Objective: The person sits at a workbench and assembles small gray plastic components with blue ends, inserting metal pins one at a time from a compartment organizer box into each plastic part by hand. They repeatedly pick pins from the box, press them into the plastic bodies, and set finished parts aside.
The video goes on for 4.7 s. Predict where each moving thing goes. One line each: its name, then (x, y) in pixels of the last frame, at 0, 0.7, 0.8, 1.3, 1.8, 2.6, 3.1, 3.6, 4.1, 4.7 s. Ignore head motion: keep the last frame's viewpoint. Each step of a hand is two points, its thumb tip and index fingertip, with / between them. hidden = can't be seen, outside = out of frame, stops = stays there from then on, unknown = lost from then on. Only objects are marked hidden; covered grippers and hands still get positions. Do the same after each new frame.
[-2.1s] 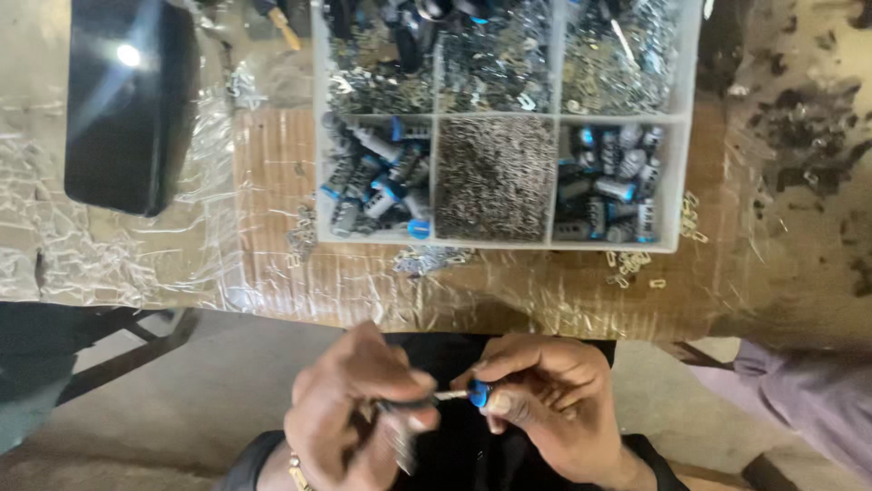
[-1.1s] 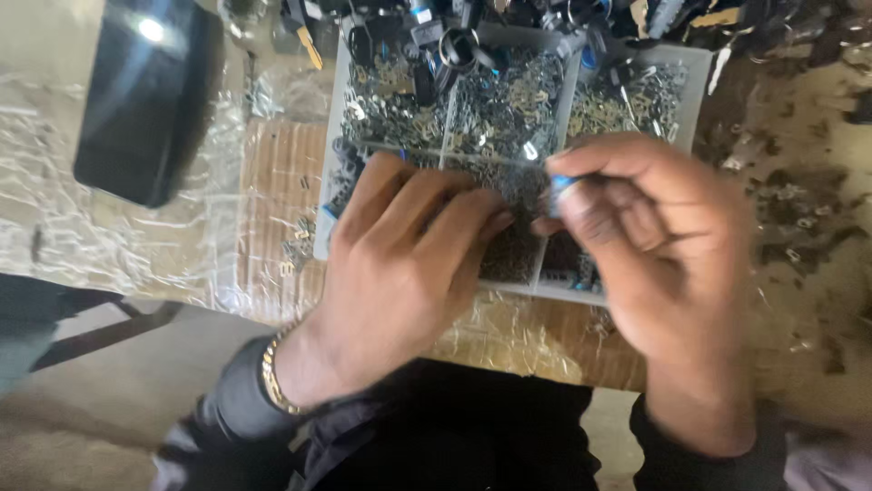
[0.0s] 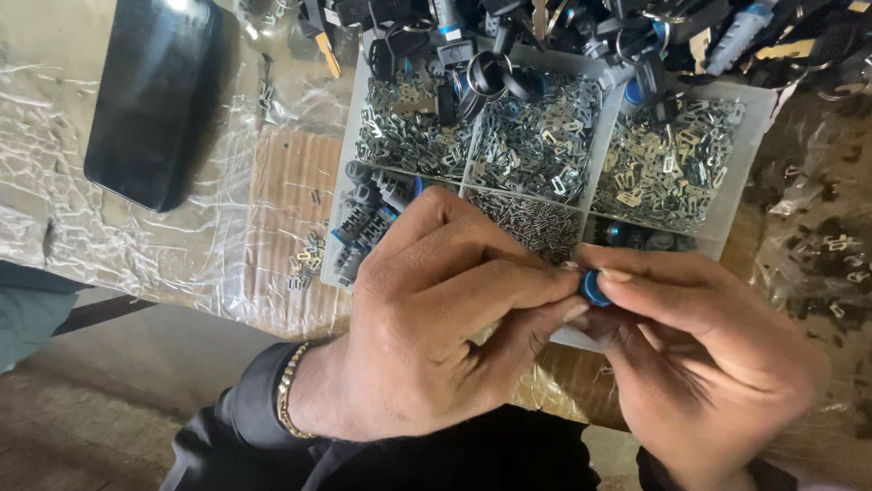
gray lock cylinder with blue cap: (591, 288) (581, 281) (614, 257) (601, 274) (585, 280) (599, 278) (587, 285) (603, 271) (597, 280) (584, 266)
left hand: (565, 305)/(563, 277) (552, 288)/(537, 260) (528, 265)/(519, 238) (550, 303)/(556, 288) (538, 295)/(537, 275) (549, 291)/(542, 268) (540, 307)/(522, 285) (557, 271)/(546, 251) (549, 302)/(528, 274) (519, 273)/(483, 225)
right hand: (602, 296)/(616, 266) (577, 272)/(594, 235) (598, 271)/(642, 210) (597, 295)/(627, 253) (589, 298)/(616, 263) (597, 293)/(628, 251) (587, 303)/(612, 267) (591, 283)/(627, 242) (596, 295)/(626, 257) (573, 275)/(607, 226)

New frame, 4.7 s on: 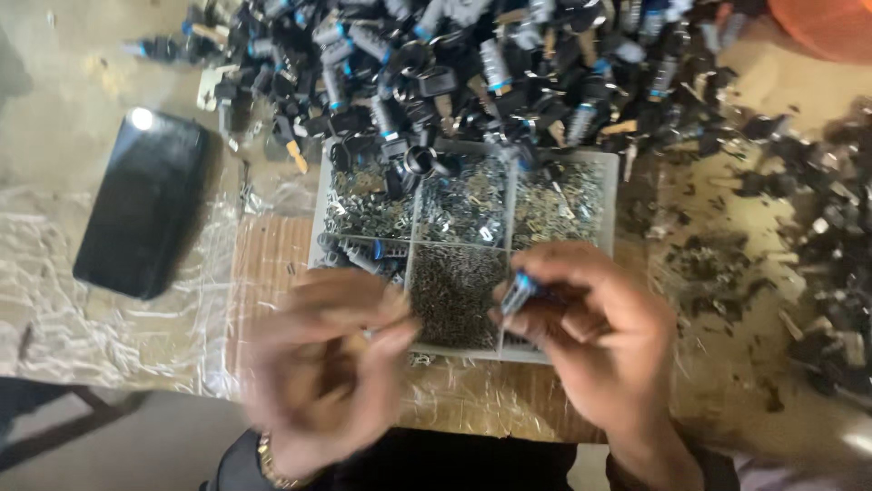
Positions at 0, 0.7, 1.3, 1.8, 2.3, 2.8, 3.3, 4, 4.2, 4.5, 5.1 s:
gray lock cylinder with blue cap: (518, 293) outside (616, 469) outside (696, 445) (558, 479) outside (502, 469) (505, 480) outside (558, 490)
left hand: (460, 295)/(425, 258) (833, 291)/(823, 285) outside (678, 403)/(725, 357) (437, 435)/(448, 429) (374, 435)/(377, 406) (347, 390)/(306, 334) (454, 468)/(462, 452) (473, 482)/(486, 473) outside/(504, 486) (458, 443)/(469, 422)
right hand: (512, 302)/(527, 259) outside outside/(639, 471) outside/(816, 470) (681, 465)/(735, 433) outside/(577, 465) (480, 484)/(472, 430) outside/(519, 453) outside/(520, 457) outside outside/(577, 474)

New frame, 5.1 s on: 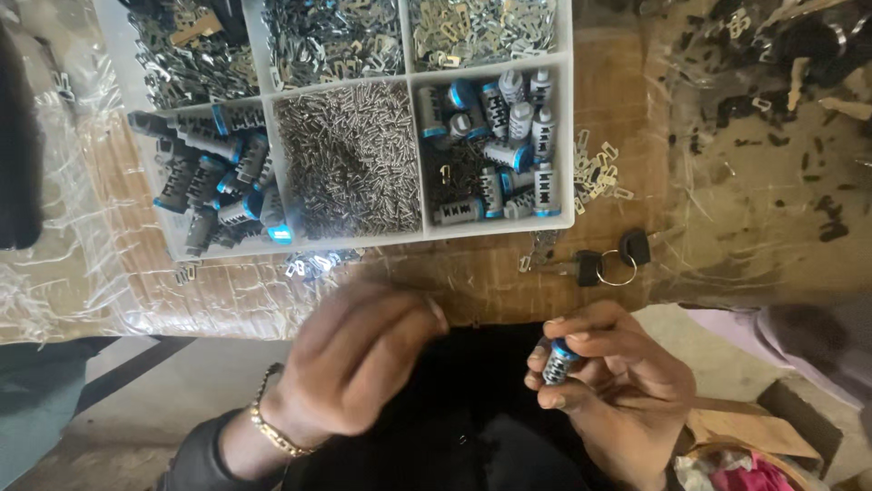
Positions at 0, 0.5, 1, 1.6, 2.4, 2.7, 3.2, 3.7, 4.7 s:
gray lock cylinder with blue cap: (559, 361) (543, 372) (497, 354) (558, 367) (553, 379) (574, 372) (487, 352) (432, 356) (486, 356)
left hand: (435, 335)/(439, 312) (404, 343)/(401, 332) (452, 400)/(467, 376) (436, 338)/(436, 325) (533, 380)/(540, 326) (456, 348)/(467, 330) (436, 380)/(429, 365) (368, 384)/(354, 367) (379, 349)/(380, 334)
right hand: (549, 392)/(577, 344) (531, 400)/(559, 348) (505, 391)/(515, 348) (550, 398)/(579, 346) (550, 402)/(557, 361) (563, 398)/(590, 355) (486, 378)/(495, 331) (436, 391)/(442, 336) (492, 385)/(499, 329)

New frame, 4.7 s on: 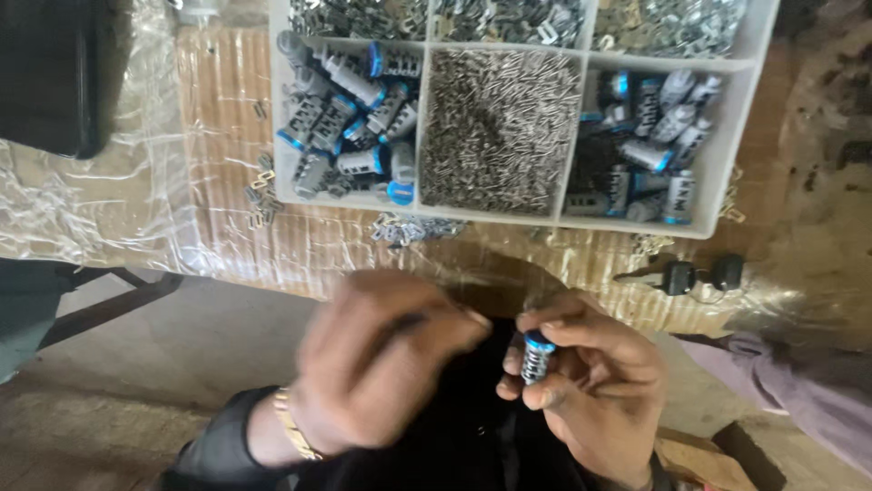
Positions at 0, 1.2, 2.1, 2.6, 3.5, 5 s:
gray lock cylinder with blue cap: (535, 357) (547, 367) (548, 356) (596, 364) (597, 397) (529, 389)
left hand: (442, 332)/(457, 317) (459, 324)/(456, 255) (421, 319)/(407, 306) (435, 271)/(449, 255) (391, 306)/(403, 274) (514, 429)/(534, 405)
right hand: (538, 387)/(553, 332) (540, 400)/(568, 353) (537, 382)/(567, 333) (588, 395)/(626, 346) (581, 424)/(618, 377) (534, 423)/(529, 366)

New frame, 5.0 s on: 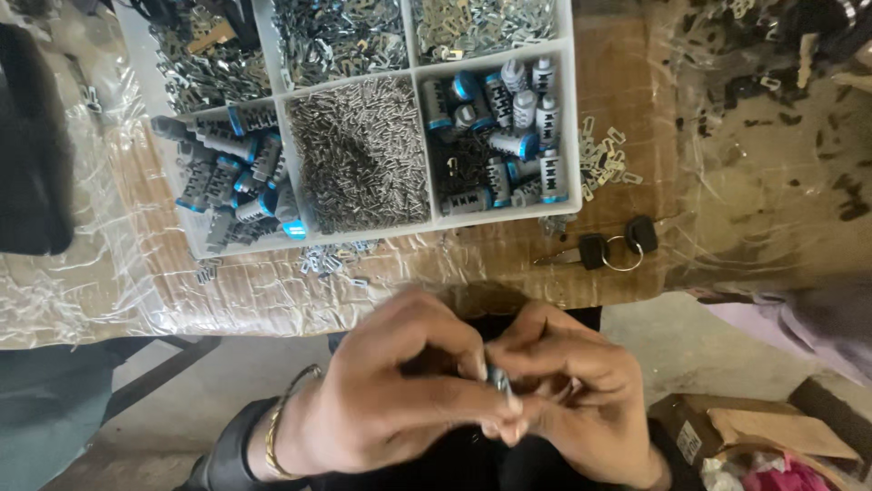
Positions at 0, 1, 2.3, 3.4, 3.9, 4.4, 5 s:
gray lock cylinder with blue cap: (500, 382) (567, 355) hidden hidden hidden hidden hidden
gray lock cylinder with blue cap: hidden hidden hidden (515, 119) (464, 115) (482, 144) (479, 132)
left hand: (484, 424)/(494, 398) (456, 344)/(451, 340) (427, 331)/(457, 320) (395, 147)/(382, 133) (399, 151)/(377, 132) (413, 157)/(398, 123) (422, 166)/(392, 137)
right hand: (510, 415)/(497, 359) (559, 383)/(584, 325) (444, 361)/(429, 348) (517, 128)/(510, 85) (472, 127)/(465, 83) (483, 161)/(489, 91) (475, 150)/(489, 78)

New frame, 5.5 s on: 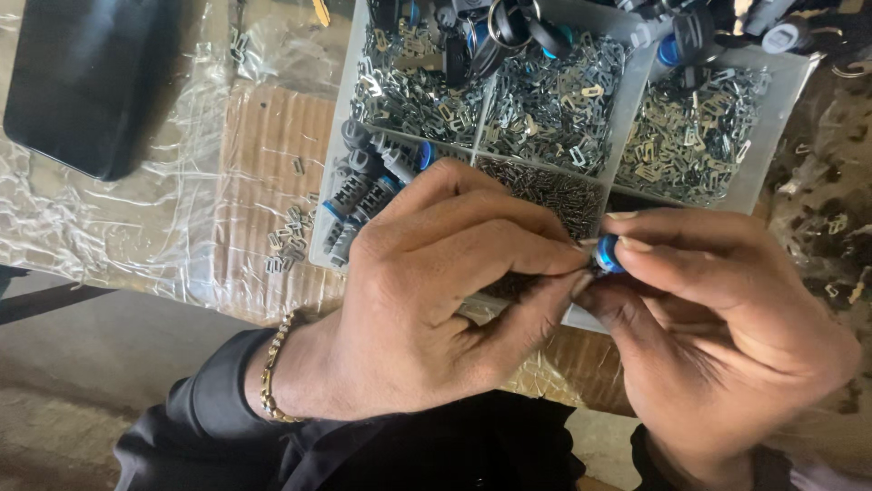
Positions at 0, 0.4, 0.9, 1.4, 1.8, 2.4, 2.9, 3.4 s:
gray lock cylinder with blue cap: (606, 256) (601, 257) (607, 258) (588, 262) (593, 259) (618, 236) (613, 257) (584, 268)
left hand: (570, 281)/(567, 253) (564, 284)/(563, 258) (565, 279)/(563, 258) (558, 284)/(561, 256) (550, 284)/(558, 265) (548, 236)/(530, 222) (563, 275)/(569, 249) (549, 282)/(530, 278)
right hand: (607, 271)/(638, 237) (596, 271)/(632, 241) (599, 266)/(637, 236) (589, 264)/(615, 248) (596, 266)/(622, 245) (601, 250)/(644, 207) (601, 278)/(644, 238) (574, 279)/(611, 253)

